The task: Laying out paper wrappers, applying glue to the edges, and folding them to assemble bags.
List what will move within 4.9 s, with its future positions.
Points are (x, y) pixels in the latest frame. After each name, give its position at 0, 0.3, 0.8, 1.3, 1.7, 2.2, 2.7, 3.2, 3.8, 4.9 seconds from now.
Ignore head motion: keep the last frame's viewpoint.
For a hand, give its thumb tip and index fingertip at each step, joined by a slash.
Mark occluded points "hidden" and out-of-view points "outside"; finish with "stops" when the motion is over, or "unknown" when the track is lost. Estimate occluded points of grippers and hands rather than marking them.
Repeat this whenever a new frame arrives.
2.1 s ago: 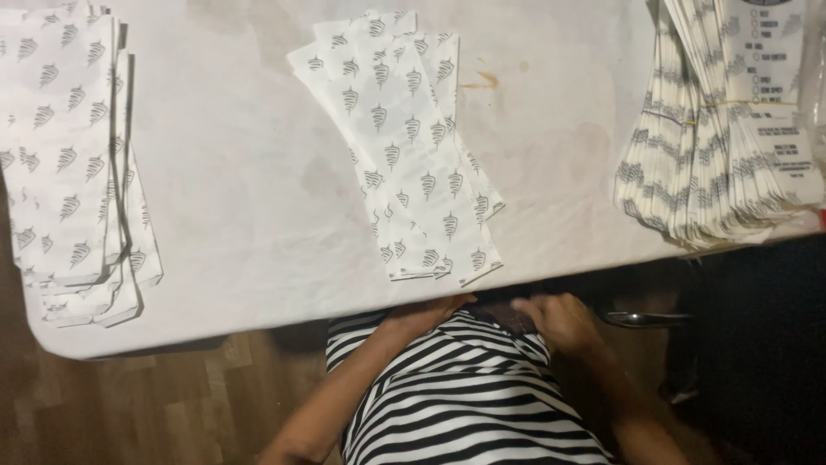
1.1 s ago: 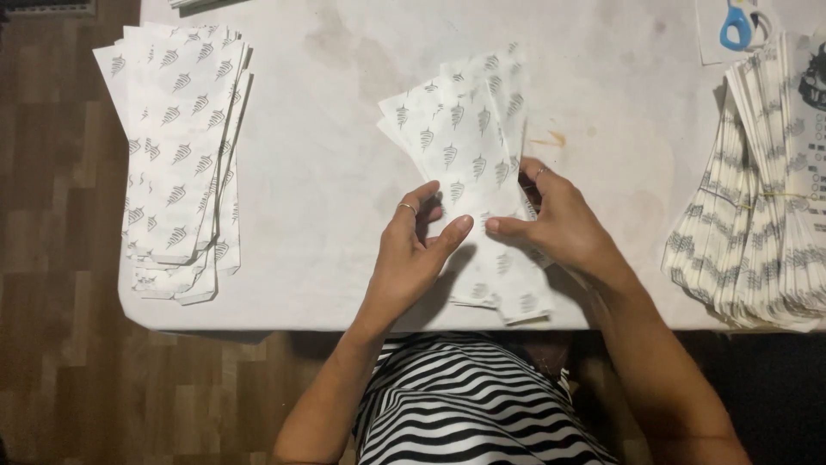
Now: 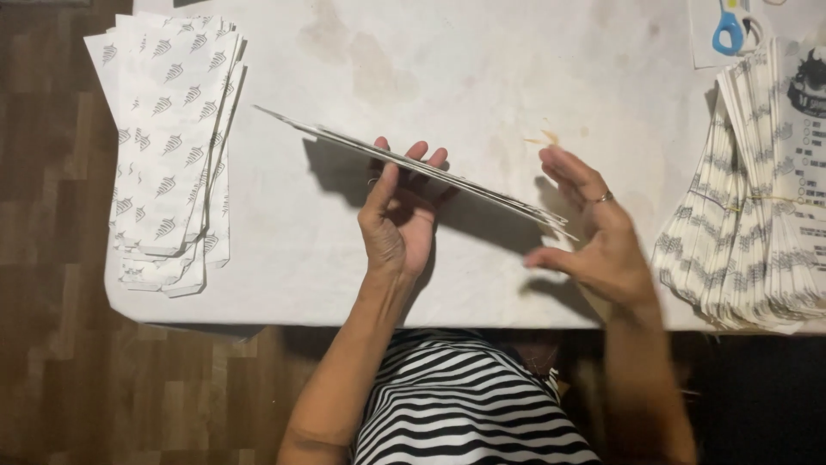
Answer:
stack of printed paper bags: (419, 171) (437, 160) (456, 205) (463, 207) (460, 213) (455, 224) (458, 223) (458, 228) (455, 229) (450, 237)
left hand: (395, 167)/(387, 141) (432, 187)/(403, 139) (392, 226)/(353, 165) (415, 219)/(385, 175) (422, 220)/(384, 162) (426, 227)/(390, 173) (428, 227)/(392, 166) (432, 230)/(396, 163) (436, 231)/(397, 165) (441, 226)/(412, 176)
right hand: (521, 256)/(551, 153) (511, 211)/(539, 175) (565, 197)/(580, 184) (622, 204)/(648, 187) (603, 239)/(646, 201) (607, 215)/(625, 196) (635, 218)/(652, 205) (643, 205)/(665, 202) (666, 226)/(647, 175) (564, 232)/(615, 175)

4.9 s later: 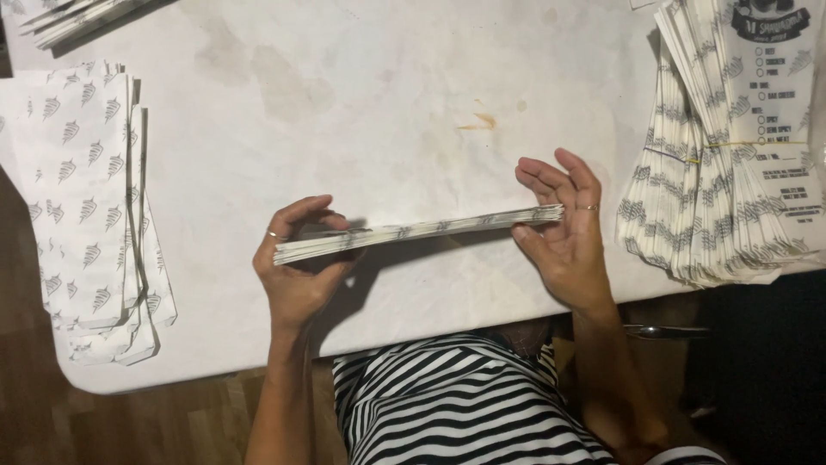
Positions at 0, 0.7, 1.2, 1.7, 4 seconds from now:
stack of printed paper bags: (419, 232) (420, 268) outside outside outside
pile of patterned paper wrappers: (84, 207) (84, 207) (84, 207) (84, 207) (117, 218)
left hand: (379, 247)/(336, 201) (327, 263)/(236, 197) outside outside (187, 212)/(135, 176)
right hand: (512, 226)/(554, 156) (548, 256)/(572, 227) (504, 404)/(523, 406) (539, 398)/(534, 394) outside

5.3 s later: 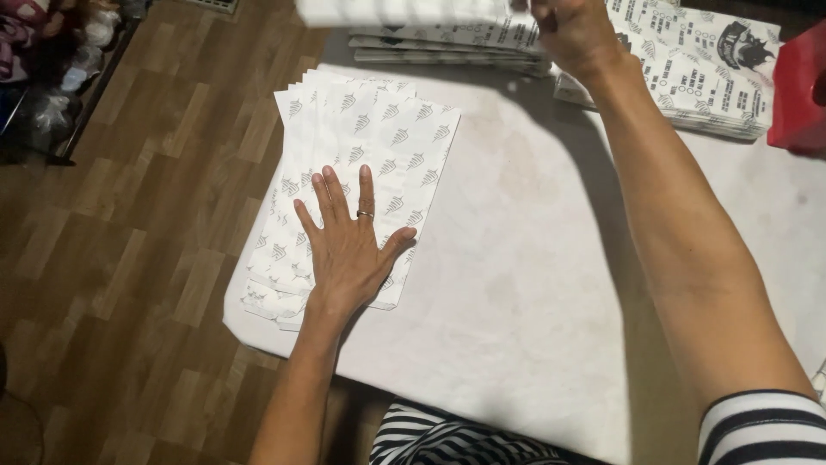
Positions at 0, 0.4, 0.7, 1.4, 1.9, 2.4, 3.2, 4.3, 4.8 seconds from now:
stack of printed paper bags: hidden (454, 25) (455, 43) (455, 43) hidden hidden hidden hidden hidden
pile of patterned paper wrappers: (346, 194) (349, 192) (351, 192) (355, 203) (377, 212) (400, 217) stops
patterned paper wrapper: hidden hidden hidden (438, 213) (579, 264) (636, 278) (687, 310) (701, 312) (746, 317)
patterned paper wrapper: hidden hidden hidden hidden (504, 225) (505, 236) (505, 236) (505, 236) (517, 236)
left hand: (416, 228)/(361, 167) (416, 226)/(365, 167) (419, 227)/(366, 167) (430, 242)/(409, 190) (553, 311)/(556, 255) (653, 431)/(654, 406) (660, 434)/(655, 420) (650, 427)/(668, 420) (549, 350)/(578, 310)

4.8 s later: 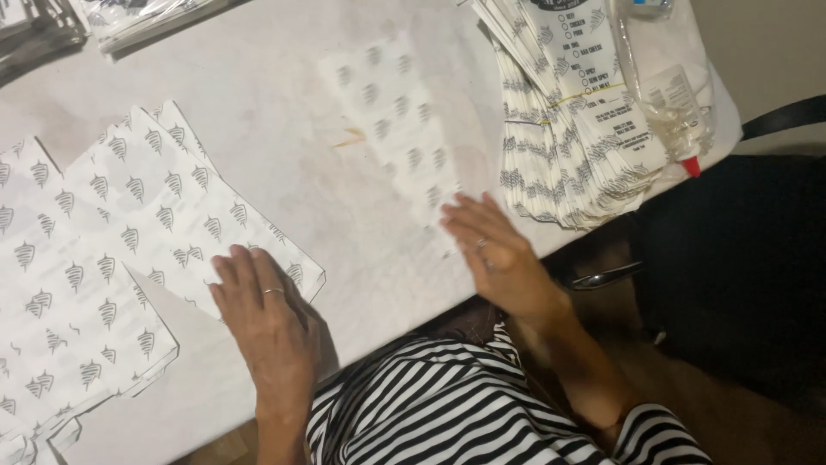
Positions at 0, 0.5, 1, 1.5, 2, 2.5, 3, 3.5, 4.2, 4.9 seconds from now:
patterned paper wrapper: (400, 136) (413, 124) (413, 133) stops
patterned paper wrapper: (222, 209) (330, 165) (326, 166) (329, 165) (332, 164) (358, 149) (359, 148) (355, 158) stops
patterned paper wrapper: hidden (180, 224) (180, 224) (180, 224) (180, 224) (180, 224) (180, 224) (178, 221) (297, 172) (310, 173)
left hand: (277, 299)/(258, 250) (381, 251)/(367, 220) (394, 287)/(382, 272) (386, 278)/(379, 272) (382, 275)/(382, 245) (401, 260)/(404, 229) (404, 256)/(406, 224) (273, 300)/(251, 249) (382, 248)/(358, 223) (376, 275)/(369, 265)
right hand: (463, 239)/(440, 224) (472, 220)/(452, 208) (396, 280)/(389, 269) (393, 270)/(398, 266) (442, 238)/(426, 233) (462, 223)/(457, 200) (462, 221)/(456, 199) (464, 220)/(458, 207) (410, 258)/(404, 235) (379, 271)/(380, 264)

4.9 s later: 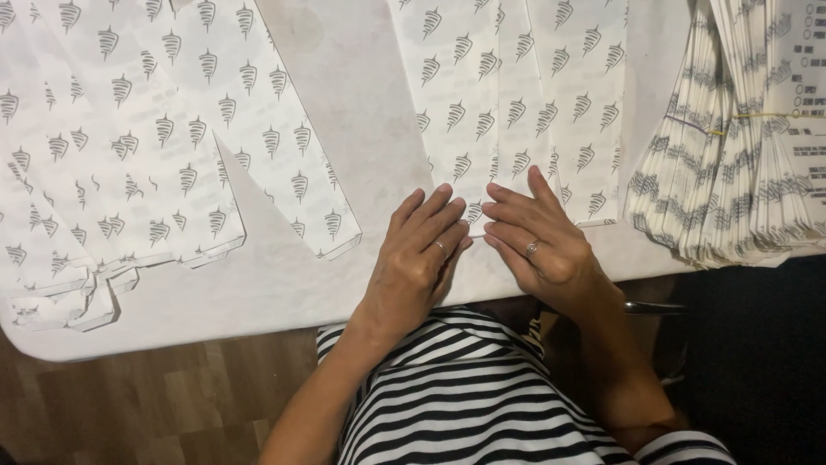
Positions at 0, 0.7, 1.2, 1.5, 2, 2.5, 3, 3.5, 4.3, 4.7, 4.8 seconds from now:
patterned paper wrapper: (271, 127) (271, 127) (377, 97) (383, 101) (386, 116) (391, 113) (383, 101) (396, 107) stops
patterned paper wrapper: hidden hidden hidden hidden (171, 135) (171, 135) (171, 135) (315, 97) (328, 118) (323, 122) (323, 123)
left hand: (474, 238)/(469, 224) (398, 225)/(417, 206) (403, 212)/(405, 169) (422, 212)/(411, 174) (421, 252)/(413, 233) (415, 235)/(411, 224) (328, 225)/(346, 206) (348, 222)/(345, 170) (369, 247)/(357, 213) (366, 259)/(351, 224) (364, 257)/(352, 226)
right hand: (480, 235)/(483, 228) (481, 227)/(481, 221) (486, 229)/(470, 219) (485, 228)/(469, 216) (425, 248)/(427, 238) (424, 234)/(432, 233) (422, 235)/(406, 226) (428, 243)/(405, 225) (426, 241)/(405, 222) (368, 262)/(367, 243) (368, 257)/(369, 244)

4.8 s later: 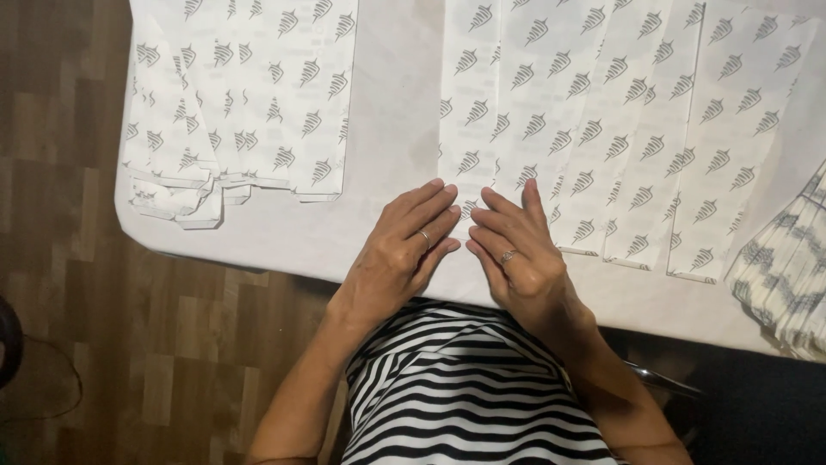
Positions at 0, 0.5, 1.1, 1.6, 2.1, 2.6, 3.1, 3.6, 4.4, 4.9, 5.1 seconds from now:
patterned paper wrapper: (320, 81) (320, 81) (320, 81) (375, 74) (427, 91) stops
patterned paper wrapper: hidden hidden hidden (274, 81) (274, 81) (274, 81) (274, 81) (274, 81) (353, 87) stops
left hand: (461, 241)/(461, 207) (462, 227)/(461, 208) (442, 216)/(450, 207) (378, 194)/(385, 152) (387, 194)/(391, 169) (395, 227)/(394, 200) (397, 221)/(396, 202) (401, 213)/(392, 195) (391, 211)/(367, 165) (346, 219)/(343, 192) (347, 217)/(346, 196)
right hand: (465, 242)/(470, 229) (469, 232)/(476, 232) (469, 227)/(471, 224) (470, 229)/(457, 217) (470, 232)/(453, 217) (401, 237)/(411, 215) (404, 228)/(411, 218) (412, 217)/(416, 213) (415, 223)/(404, 209) (385, 221)/(379, 208) (351, 222)/(359, 207)

